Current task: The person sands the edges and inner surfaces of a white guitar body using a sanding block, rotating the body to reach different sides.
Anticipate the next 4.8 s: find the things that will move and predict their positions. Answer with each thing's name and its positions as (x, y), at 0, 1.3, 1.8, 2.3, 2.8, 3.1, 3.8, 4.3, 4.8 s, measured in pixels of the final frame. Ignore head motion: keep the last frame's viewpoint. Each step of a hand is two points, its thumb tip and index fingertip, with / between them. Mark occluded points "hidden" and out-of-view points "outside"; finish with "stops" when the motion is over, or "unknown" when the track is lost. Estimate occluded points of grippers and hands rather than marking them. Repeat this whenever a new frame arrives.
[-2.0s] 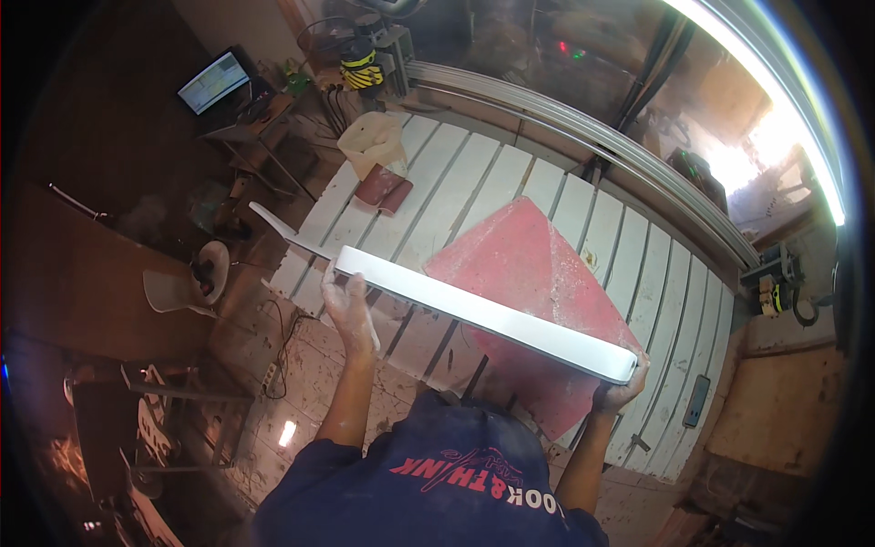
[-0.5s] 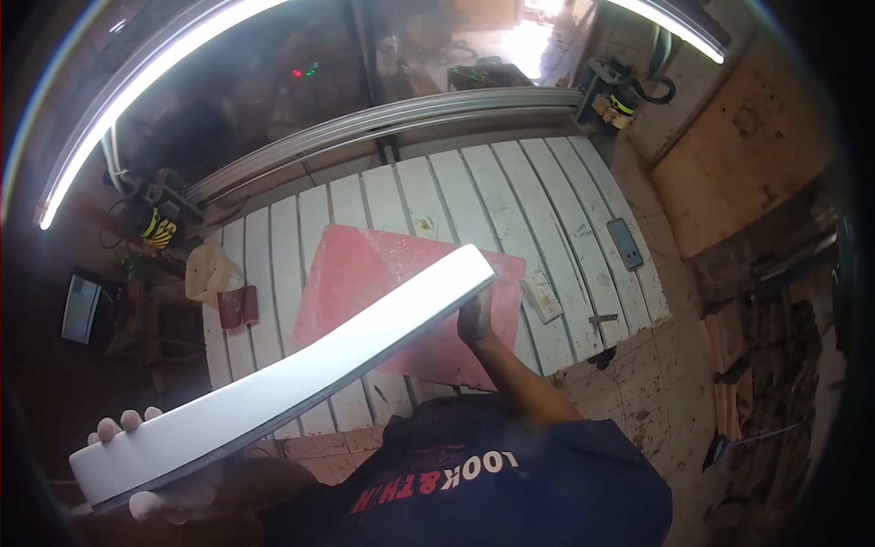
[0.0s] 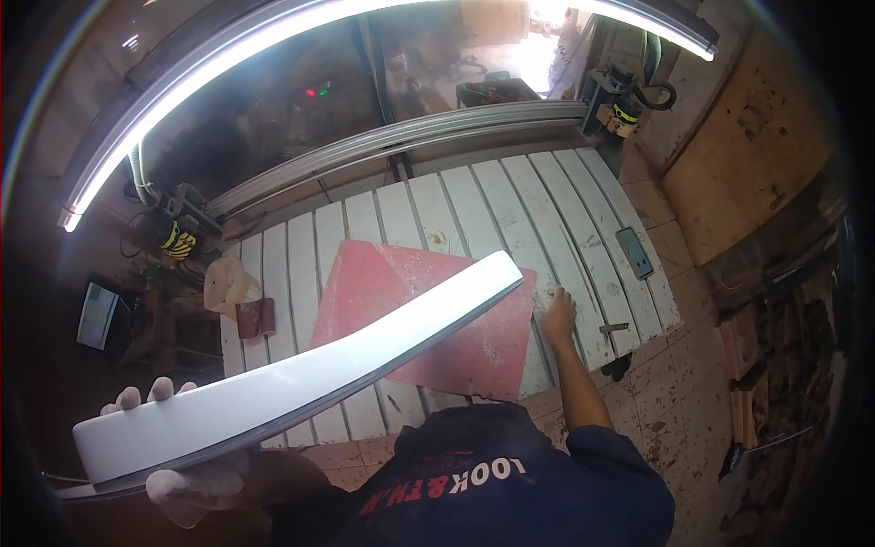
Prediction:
white guitar body with neck: (308, 379) (378, 465) (365, 477) (383, 482) (427, 533) outside outside outside outside
sanding block: (550, 304) (544, 316) (522, 345) (502, 396) (495, 421) (529, 415) (570, 358) (575, 361) (566, 353)
left hand: (145, 498)/(106, 407) outside/(198, 544) outside outside/(262, 537) outside outside outside outside outside
right hand: (535, 307)/(553, 290) (525, 344)/(533, 299) (515, 370)/(525, 329) (507, 392)/(515, 347) (518, 408)/(523, 369) (552, 393)/(559, 360) (553, 370)/(553, 356) (553, 370)/(553, 340) (535, 375)/(539, 345)

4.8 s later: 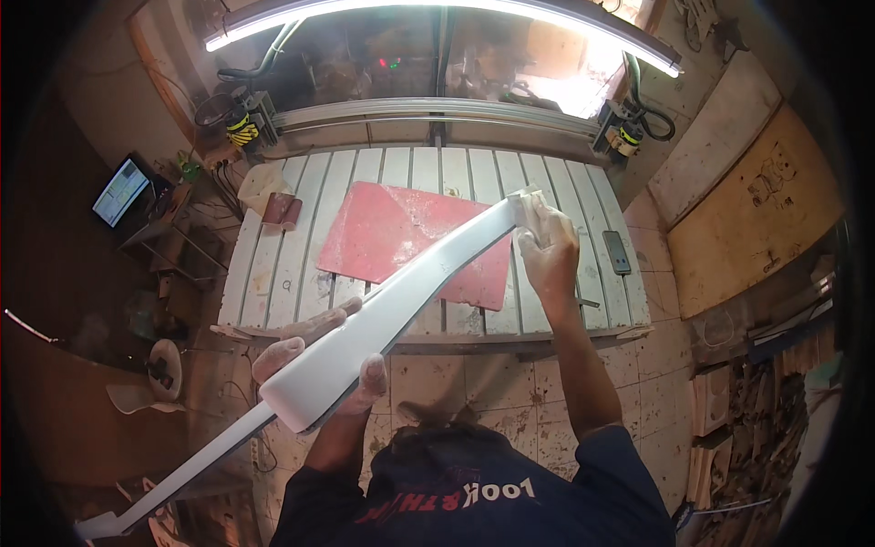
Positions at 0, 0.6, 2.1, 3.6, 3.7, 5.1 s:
white guitar body with neck: (383, 312) (388, 316) (392, 327) (357, 308) (365, 303) (475, 236)
sanding block: (528, 212) (503, 228) (505, 256) (466, 204) (453, 199) (460, 176)
left hand: (378, 352)/(288, 333) (389, 367)/(301, 344) (463, 430)/(376, 413) (380, 414)/(278, 394) (383, 402)/(286, 387) (566, 321)/(482, 298)
right hand: (505, 253)/(511, 222) (497, 260)/(498, 232) (489, 276)/(488, 261) (467, 235)/(473, 195) (460, 227)/(462, 186) (470, 203)/(445, 188)

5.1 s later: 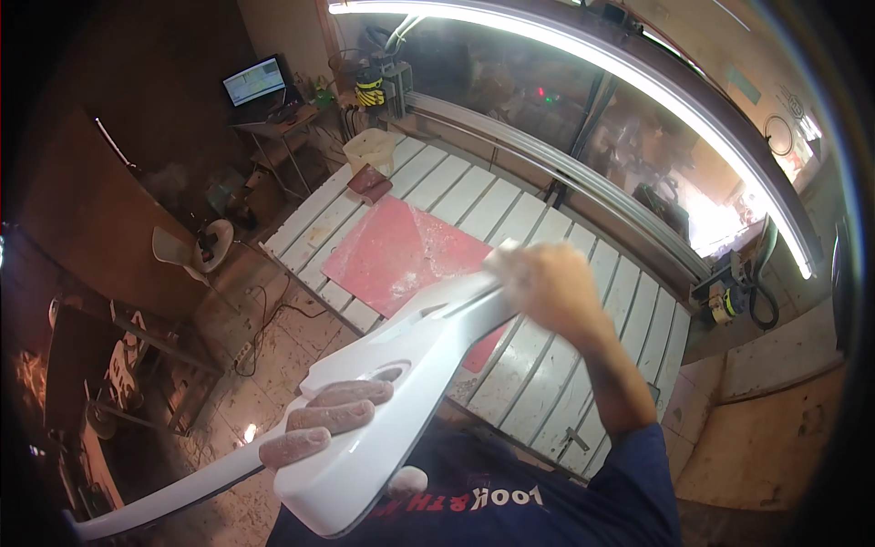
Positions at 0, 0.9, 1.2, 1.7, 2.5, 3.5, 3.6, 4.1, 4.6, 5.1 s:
white guitar body with neck: (396, 366) (406, 351) (397, 339) (338, 275) (267, 225) (292, 251) (289, 250) (282, 256) (290, 251) (277, 244)
sanding block: (509, 264) (476, 295) (466, 284) (478, 255) (437, 233) (529, 250) (554, 254) (446, 252) (492, 244) (510, 243)
left hand: (424, 496)/(321, 432) (387, 451)/(287, 391) (355, 425)/(256, 360) (285, 342)/(221, 242) (210, 245)/(208, 179) (200, 271)/(193, 198) (203, 266)/(200, 195) (204, 271)/(205, 205) (202, 265)/(201, 202) (199, 276)/(196, 200)
right hand: (499, 299)/(486, 267) (497, 318)/(496, 281) (503, 294)/(501, 259) (515, 271)/(520, 236) (439, 263)/(450, 221) (509, 264)/(531, 235) (538, 264)/(561, 239) (457, 275)/(470, 253) (471, 266)/(501, 233) (477, 266)/(502, 232)

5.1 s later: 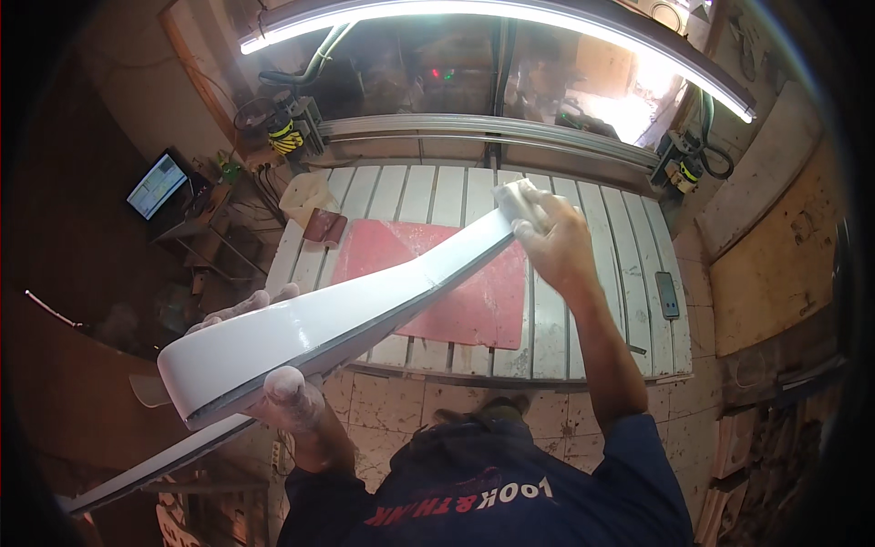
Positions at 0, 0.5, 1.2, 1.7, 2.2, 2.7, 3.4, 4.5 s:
white guitar body with neck: (342, 308) (328, 312) (322, 320) (328, 323) (327, 314) (328, 312) (329, 306) (335, 277)
sanding block: (521, 205) (515, 200) (471, 231) (446, 265) (458, 250) (457, 264) (541, 211) (454, 217)
left hand: (278, 398)/(192, 313) (278, 390)/(196, 311) (281, 389)/(193, 311) (295, 395)/(202, 314) (287, 379)/(197, 304) (292, 375)/(200, 296) (290, 368)/(200, 295) (257, 286)/(197, 257)
right hand: (503, 240)/(508, 199) (520, 228)/(522, 192) (496, 246)/(498, 208) (492, 265)/(489, 231) (496, 259)/(492, 228) (497, 257)/(497, 236) (535, 240)/(540, 210) (467, 249)/(480, 211)

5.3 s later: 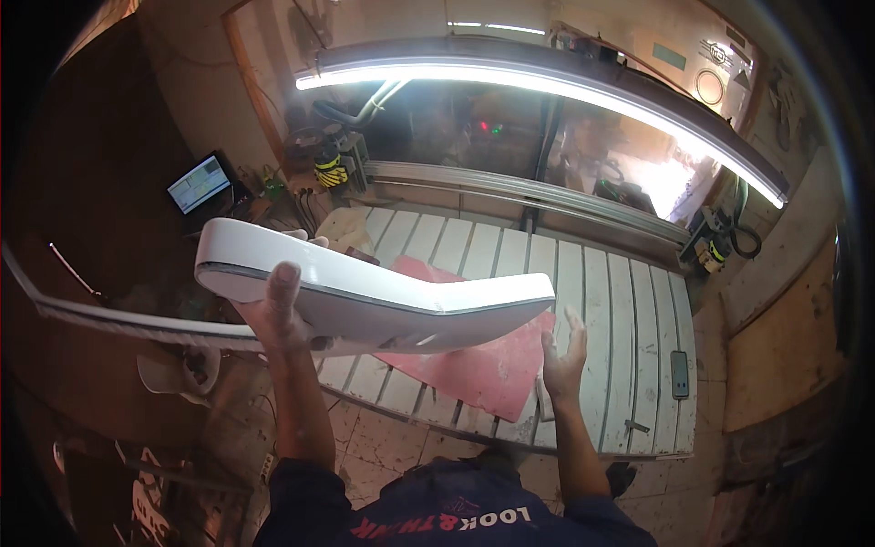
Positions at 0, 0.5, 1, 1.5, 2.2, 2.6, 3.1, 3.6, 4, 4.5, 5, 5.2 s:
white guitar body with neck: (372, 304) (388, 266) (365, 277) (385, 261) (414, 234) (421, 229) (425, 226) (431, 224) (450, 220) (446, 226) stops
left hand: (284, 262)/(251, 224) (359, 221)/(271, 212) (406, 267)/(285, 255) (346, 221)/(316, 230) (397, 193)/(349, 177) (395, 199)/(356, 176) (409, 195)/(367, 184) (458, 222)/(384, 170) (453, 215)/(383, 166) (447, 220)/(374, 171) (449, 227)/(373, 171) (450, 227)/(369, 174)
right hand: (539, 345)/(564, 320) (499, 345)/(510, 313) (500, 346)/(513, 312) (507, 344)/(522, 310) (517, 337)/(531, 303) (519, 335)/(533, 304) (524, 336)/(538, 304) (530, 337)/(543, 306) (597, 357)/(601, 351) (690, 401)/(713, 405) (671, 404)/(686, 402) (672, 403)/(692, 403)

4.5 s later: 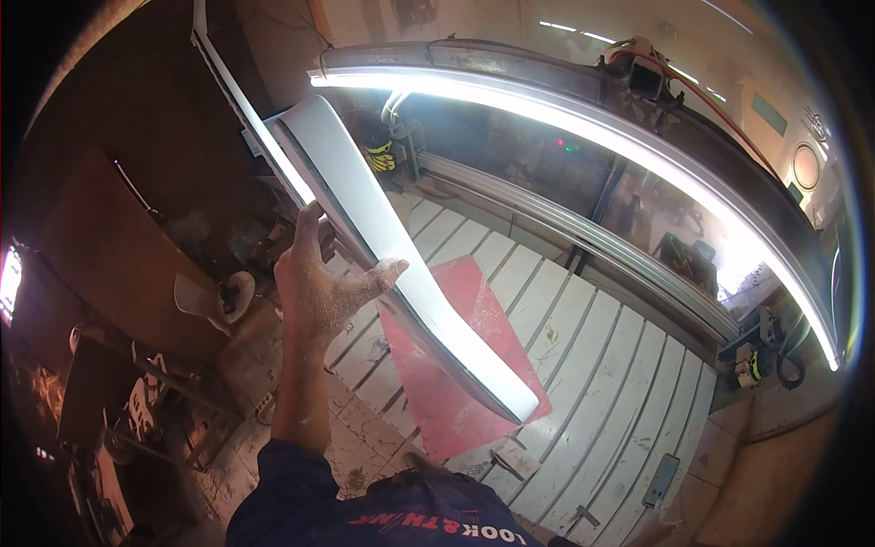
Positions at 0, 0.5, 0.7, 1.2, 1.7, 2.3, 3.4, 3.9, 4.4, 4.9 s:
white guitar body with neck: (396, 267) (393, 271) (392, 272) (388, 272) (393, 283) (387, 297) (389, 311) (385, 314) (416, 321) (447, 341)
sanding block: (515, 459) (515, 459) (515, 459) (515, 459) (515, 459) (515, 459) (515, 459) (515, 459) (515, 459) (502, 447)
left hand: (398, 261)/(334, 195) (396, 270)/(330, 196) (396, 271)/(326, 198) (391, 265)/(326, 198) (396, 278)/(329, 208) (393, 285)/(331, 219) (394, 300)/(332, 234) (392, 300)/(329, 237) (367, 254)/(331, 193) (419, 281)/(397, 186)
right hand: (661, 505)/(680, 520) (644, 499)/(660, 502) (646, 497)/(666, 505) (644, 495)/(666, 502) (628, 504)/(648, 513) (618, 496)/(638, 507) (616, 487)/(636, 497) (617, 492)/(636, 504) (611, 528)/outside (491, 460)/(514, 441)

